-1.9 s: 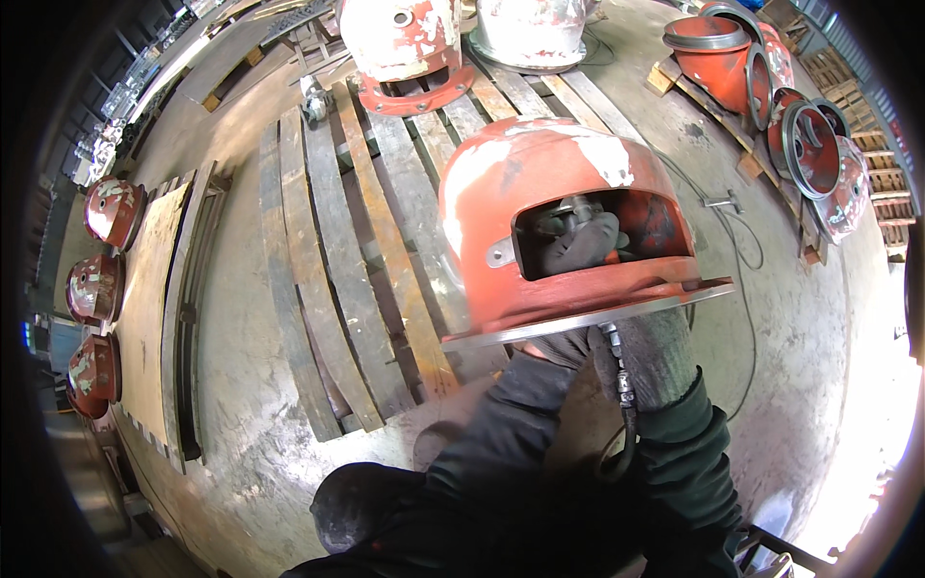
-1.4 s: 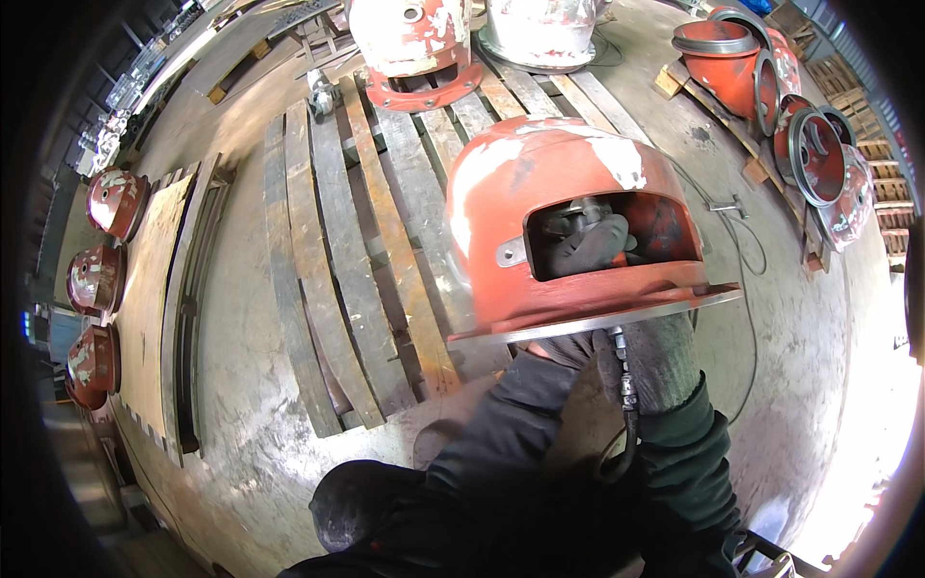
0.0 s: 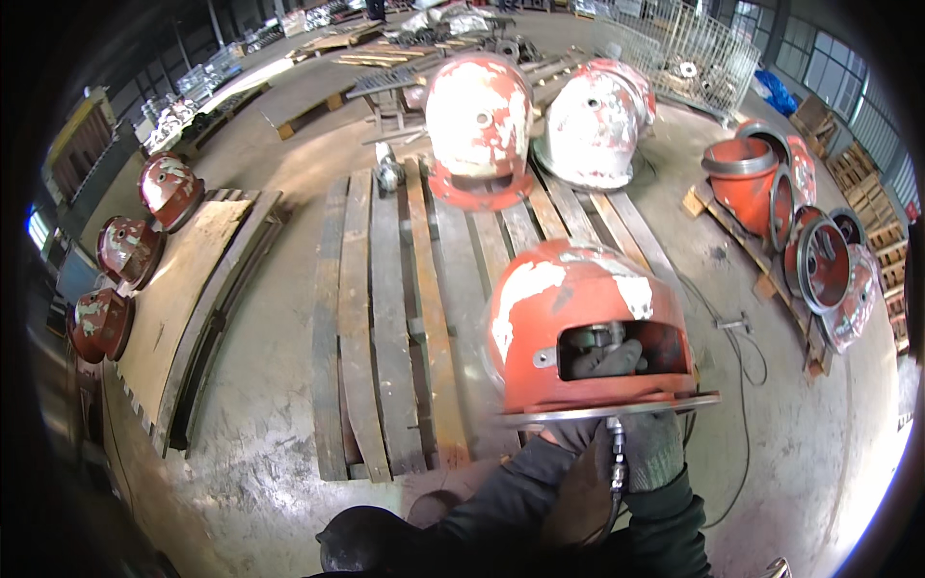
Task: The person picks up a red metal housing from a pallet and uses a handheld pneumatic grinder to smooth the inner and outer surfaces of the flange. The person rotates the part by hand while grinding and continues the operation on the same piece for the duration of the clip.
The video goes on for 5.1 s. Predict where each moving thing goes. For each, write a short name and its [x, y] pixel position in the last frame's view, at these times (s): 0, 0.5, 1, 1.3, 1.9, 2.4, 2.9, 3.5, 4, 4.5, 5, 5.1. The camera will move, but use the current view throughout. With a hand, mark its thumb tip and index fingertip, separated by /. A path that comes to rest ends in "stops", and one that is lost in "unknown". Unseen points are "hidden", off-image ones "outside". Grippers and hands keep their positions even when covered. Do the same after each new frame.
pneumatic grinder: [614, 423] [633, 418] [625, 417] [623, 415] [629, 422] [626, 424] [626, 424] [625, 421] [628, 422] stops
red metal housing with flange: [590, 332] [592, 342] [594, 351] [592, 348] stops
left hand: [632, 372]/[641, 365] [639, 381]/[656, 362] [632, 373]/[639, 348] [632, 360]/[633, 360] [618, 352]/[631, 340] [615, 357]/[626, 346] [616, 360]/[626, 350] [619, 358]/[628, 347] [621, 354]/[630, 343] [627, 352]/[633, 341] [657, 374]/[657, 367] [658, 378]/[658, 374]
right hand: [608, 430]/[610, 429] [634, 417]/[633, 403] [623, 411]/[622, 401] [622, 408]/[623, 387] [627, 400]/[636, 381] [622, 407]/[634, 382] [623, 407]/[631, 385] [622, 407]/[631, 384] [622, 396]/[631, 378] [623, 392]/[633, 376] [630, 409]/[637, 394] [629, 416]/[633, 398]

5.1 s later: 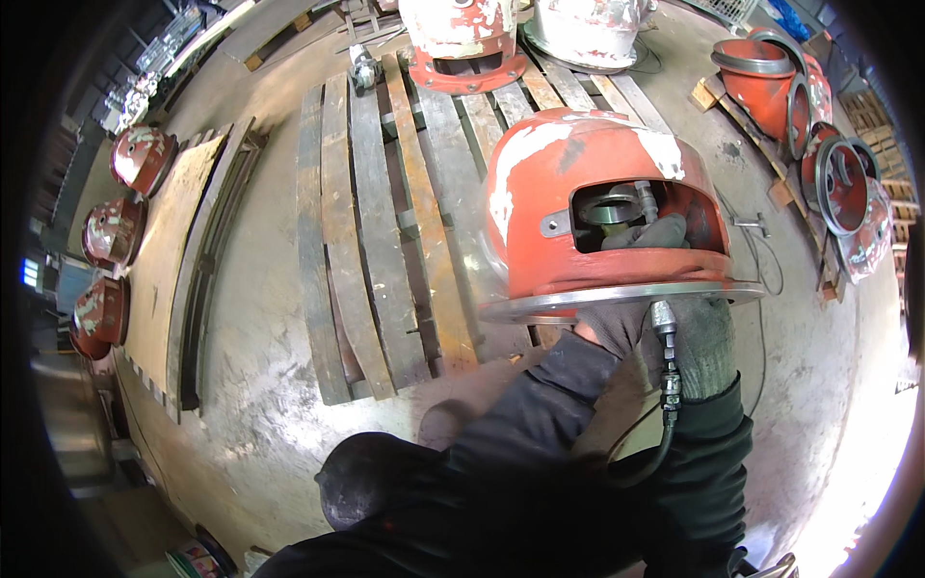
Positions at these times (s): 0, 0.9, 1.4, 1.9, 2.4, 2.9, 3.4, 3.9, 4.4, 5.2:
left hand: [691, 261]/[688, 258] [655, 229]/[654, 212] [656, 225]/[658, 222] [647, 212]/[648, 207] [622, 214]/[631, 199] [657, 214]/[658, 217] [660, 217]/[660, 220] [662, 244]/[662, 234] [658, 260]/[660, 245] [667, 254]/[671, 236]
right hand: [656, 308]/[659, 286] [646, 305]/[647, 284] [645, 314]/[647, 293] [629, 331]/[633, 309] [630, 324]/[637, 291] [660, 277]/[664, 254] [654, 284]/[659, 263] [643, 292]/[652, 285] [647, 298]/[656, 293] [658, 302]/[666, 290]

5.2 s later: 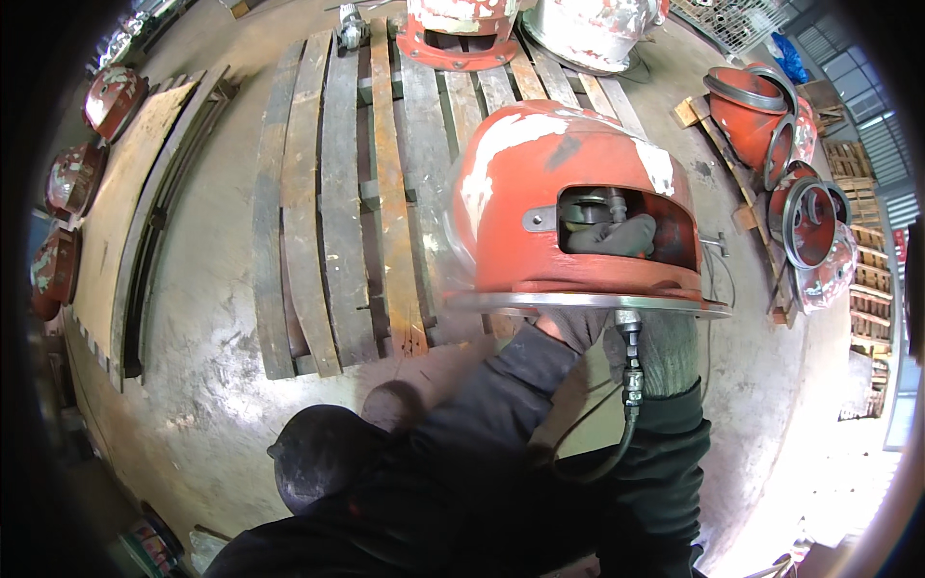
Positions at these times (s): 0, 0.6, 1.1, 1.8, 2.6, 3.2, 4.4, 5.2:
pneumatic grinder: [627, 319] [649, 333] [641, 308] [626, 305] [619, 314] [615, 312] [623, 312] [626, 313]
red metal housing with flange: [578, 214] [574, 214] [576, 220] [589, 222] [591, 219] [599, 220] [606, 226] [610, 229]
left hand: [638, 263]/[644, 246] [644, 287]/[655, 268] [640, 279]/[653, 266] [627, 279]/[633, 256] [626, 269]/[619, 229] [627, 271]/[610, 221] [632, 257]/[625, 228] [665, 287]/[644, 222]
right hand: [619, 306]/[627, 295] [652, 312]/[644, 314] [643, 321]/[638, 307] [627, 310]/[614, 292] [607, 302]/[605, 275] [626, 293]/[595, 300] [637, 284]/[597, 300] [645, 279]/[613, 267]

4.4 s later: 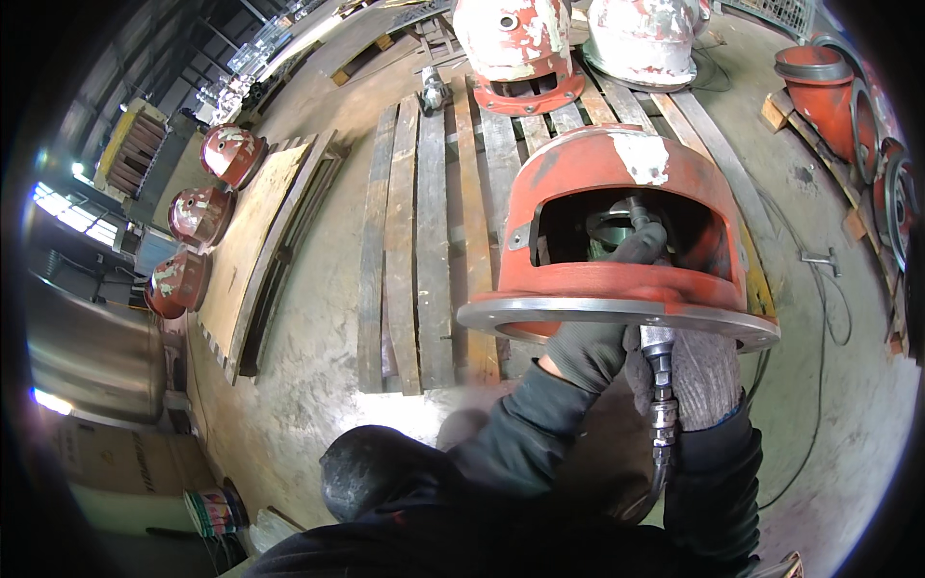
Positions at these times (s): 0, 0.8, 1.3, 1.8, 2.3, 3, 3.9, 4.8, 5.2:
left hand: [641, 267]/[660, 240] [680, 298]/[670, 229] [662, 270]/[685, 236] [663, 282]/[671, 234] [663, 289]/[668, 247] [662, 292]/[674, 261] [668, 302]/[659, 238] [660, 287]/[680, 263] [663, 287]/[677, 241]
right hand: [675, 304]/[632, 326] [687, 299]/[652, 288] [698, 304]/[669, 297] [691, 295]/[655, 294] [694, 294]/[655, 292] [705, 302]/[668, 291] [652, 321]/[639, 308] [630, 326]/[633, 299] [624, 329]/[640, 299]

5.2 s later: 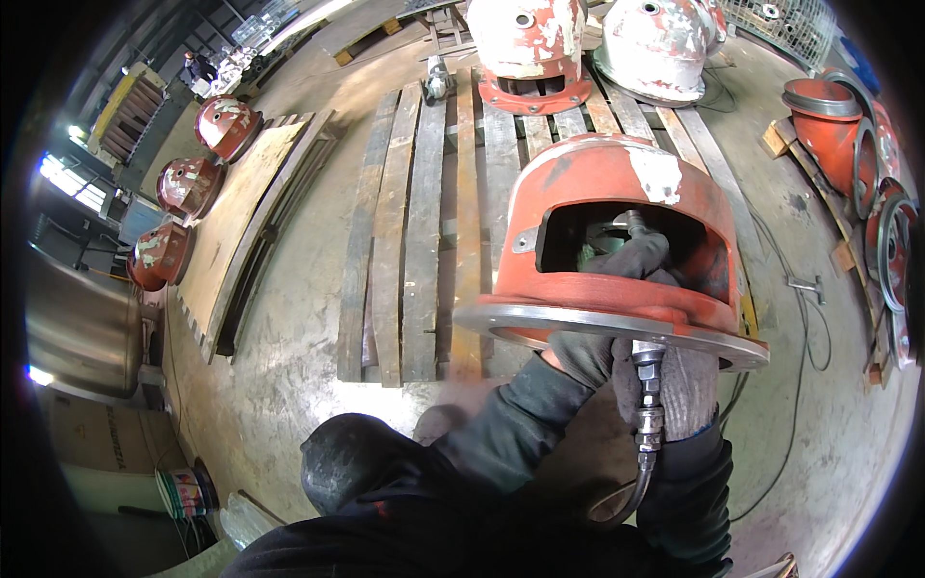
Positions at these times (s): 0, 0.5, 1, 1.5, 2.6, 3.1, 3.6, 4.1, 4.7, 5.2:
pneumatic grinder: [647, 351] [646, 352] [650, 352] [649, 351] [631, 348] [634, 346] [624, 348] [575, 340] [562, 332] [538, 324]
left hand: [662, 302]/[677, 258] [670, 301]/[664, 248] [662, 309]/[672, 285] [664, 301]/[677, 270] [657, 315]/[651, 250] [660, 313]/[651, 255] [620, 342]/[633, 332] [576, 404]/[552, 394] [548, 369]/[536, 357] [520, 361]/[508, 361]
right hand: [616, 339]/[634, 311] [611, 344]/[626, 317] [616, 338]/[631, 313] [620, 338]/[634, 317] [682, 314]/[637, 314] [678, 309]/[618, 340] [642, 304]/[625, 296] [580, 326]/[568, 304] [595, 288]/[583, 275] [547, 271]/[563, 253]

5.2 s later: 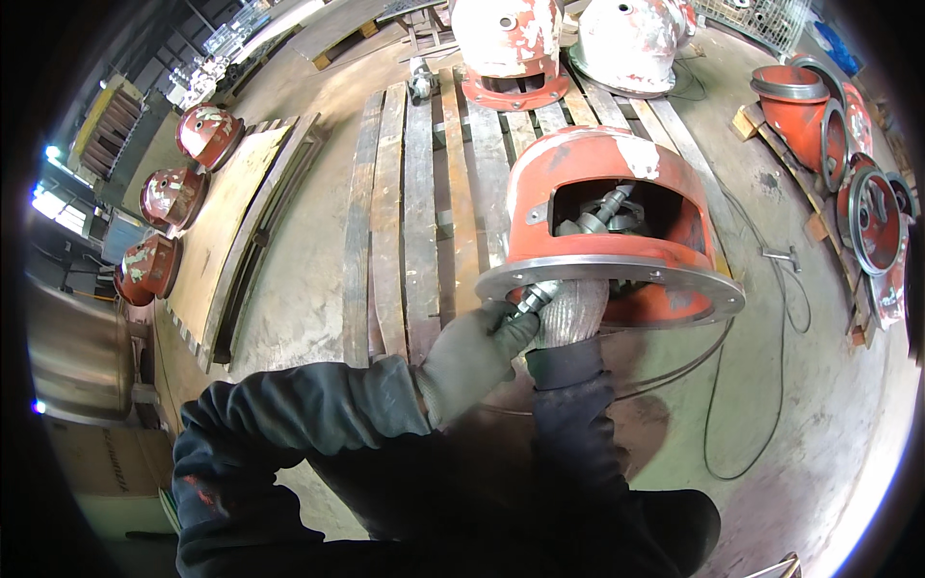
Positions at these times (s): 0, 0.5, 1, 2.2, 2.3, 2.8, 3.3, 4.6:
pneumatic grinder: [542, 293] [528, 292] [521, 298] [529, 301] [529, 302] [530, 300] [530, 296] [535, 294]
left hand: [533, 323]/[519, 329] [531, 302]/[526, 328] stops
right hand: [545, 248]/[558, 232] [520, 228]/[544, 207] [549, 216]/[565, 197] [514, 242]/[553, 215] [513, 242]/[554, 215] [508, 240]/[554, 215] [501, 250]/[545, 220] [525, 228]/[565, 202]

